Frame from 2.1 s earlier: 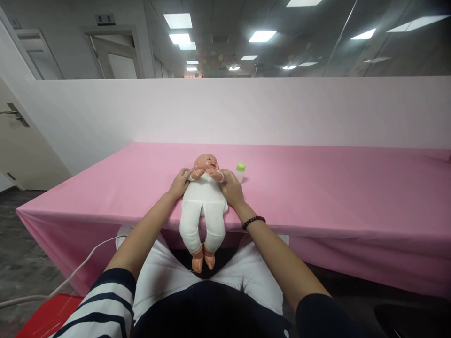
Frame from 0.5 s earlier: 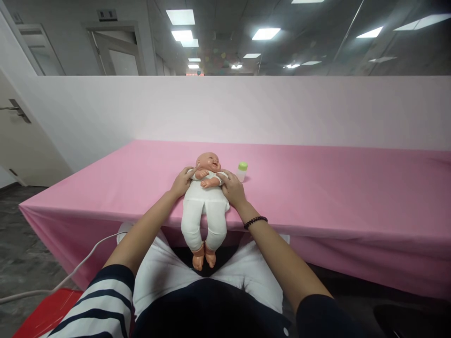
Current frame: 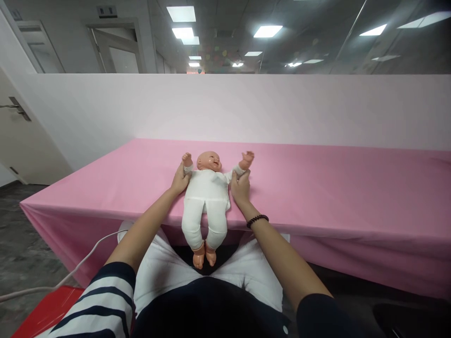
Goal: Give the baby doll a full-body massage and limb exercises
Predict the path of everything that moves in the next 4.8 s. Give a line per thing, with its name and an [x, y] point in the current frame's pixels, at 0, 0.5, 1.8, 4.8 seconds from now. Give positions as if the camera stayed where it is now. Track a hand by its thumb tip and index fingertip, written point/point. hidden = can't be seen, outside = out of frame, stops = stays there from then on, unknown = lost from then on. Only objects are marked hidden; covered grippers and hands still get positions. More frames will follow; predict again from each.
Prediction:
left hand: [192, 171]/[188, 159] [185, 168]/[178, 161] [182, 165]/[175, 162] [162, 169]/[158, 168]
right hand: [234, 172]/[240, 168] [242, 173]/[246, 172] [243, 174]/[249, 172] [261, 181]/[265, 178]

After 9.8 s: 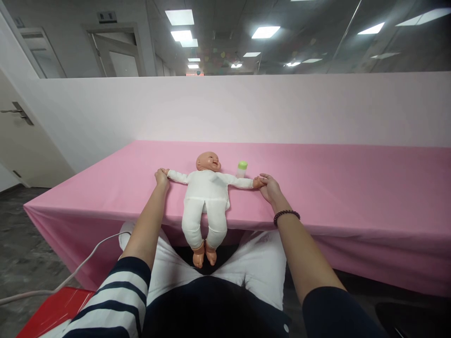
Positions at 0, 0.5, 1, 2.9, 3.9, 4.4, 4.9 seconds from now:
left hand: [163, 168]/[162, 171] [166, 171]/[159, 170] [183, 167]/[170, 158] [182, 172]/[184, 167] [188, 174]/[189, 173] [189, 173]/[187, 179] [185, 173]/[185, 173]
right hand: [257, 179]/[263, 175] [257, 172]/[258, 175] [242, 184]/[244, 169] unknown

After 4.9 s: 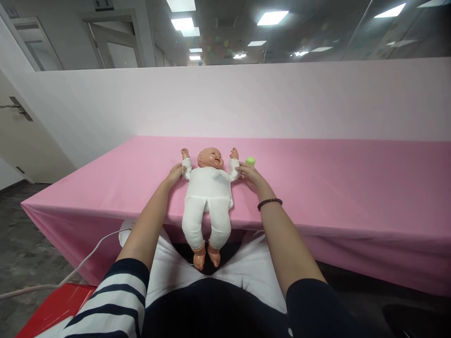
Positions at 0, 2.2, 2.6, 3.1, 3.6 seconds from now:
left hand: [186, 169]/[186, 169] [188, 170]/[189, 165] [184, 182]/[189, 175] [185, 184]/[185, 179] [190, 165]/[186, 175]
right hand: [235, 170]/[232, 163] [235, 169]/[232, 162] [237, 183]/[230, 173] [239, 188]/[232, 187] [231, 166]/[235, 157]

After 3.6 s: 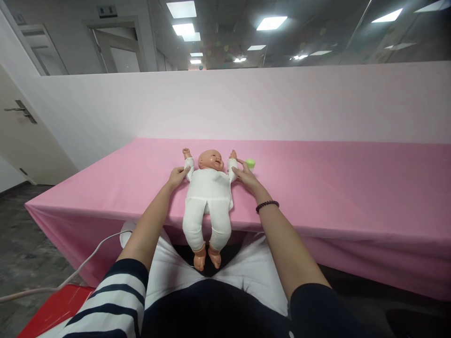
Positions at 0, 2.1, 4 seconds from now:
left hand: [191, 167]/[186, 176] [162, 172]/[156, 165] [172, 233]/[160, 229]
right hand: [231, 168]/[235, 160] [249, 162]/[247, 163] [252, 162]/[260, 160]

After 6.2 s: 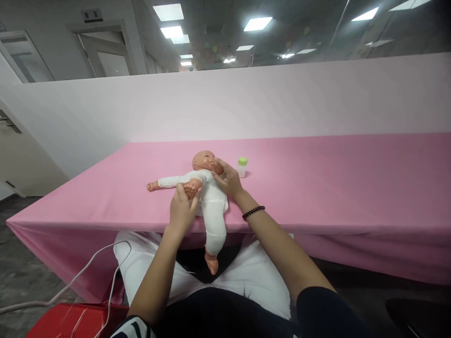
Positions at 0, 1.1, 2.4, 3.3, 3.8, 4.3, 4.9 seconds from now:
left hand: [199, 190]/[190, 189] [176, 253]/[171, 248] [179, 262]/[178, 254] [195, 189]/[185, 191] [172, 228]/[158, 223] [172, 259]/[162, 254] [198, 190]/[189, 192]
right hand: [213, 172]/[212, 159] [255, 165]/[254, 162] [253, 167]/[257, 164] [209, 179]/[204, 170] [240, 158]/[248, 151] [253, 170]/[257, 169] [209, 180]/[202, 170]

